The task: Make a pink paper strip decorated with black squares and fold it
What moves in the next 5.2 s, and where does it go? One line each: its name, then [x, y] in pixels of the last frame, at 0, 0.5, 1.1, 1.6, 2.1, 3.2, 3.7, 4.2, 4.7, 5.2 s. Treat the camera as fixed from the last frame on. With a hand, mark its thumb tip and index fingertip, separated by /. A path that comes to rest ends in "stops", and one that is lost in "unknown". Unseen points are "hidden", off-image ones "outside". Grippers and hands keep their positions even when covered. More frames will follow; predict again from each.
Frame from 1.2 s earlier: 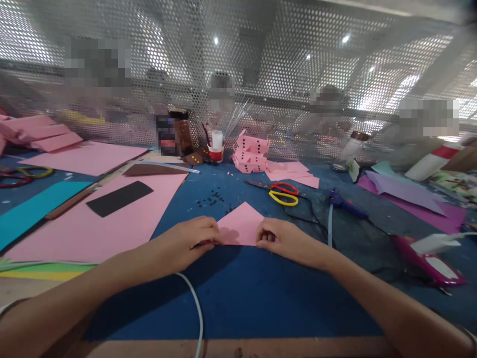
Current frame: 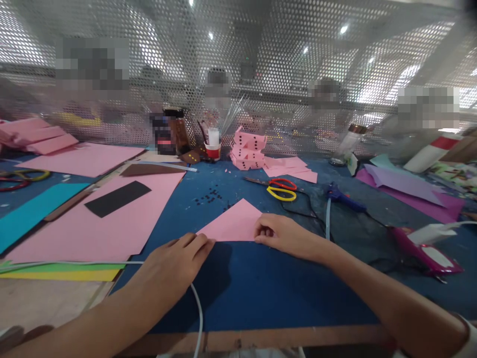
left hand: [183, 255]/[213, 244] [170, 260]/[198, 243] [215, 241]/[222, 243] [222, 237]/[222, 241] [221, 238]/[222, 241] [221, 231]/[214, 233] [215, 231]/[209, 231] [213, 231]/[208, 231] stops
right hand: [259, 239]/[257, 239] [258, 239]/[257, 239] [259, 239]/[257, 239] [256, 240]/[256, 238] [255, 239]/[255, 238] [258, 232]/[267, 232] [264, 233]/[274, 234] [273, 235]/[278, 234] [276, 236]/[282, 235] [278, 236]/[285, 235]

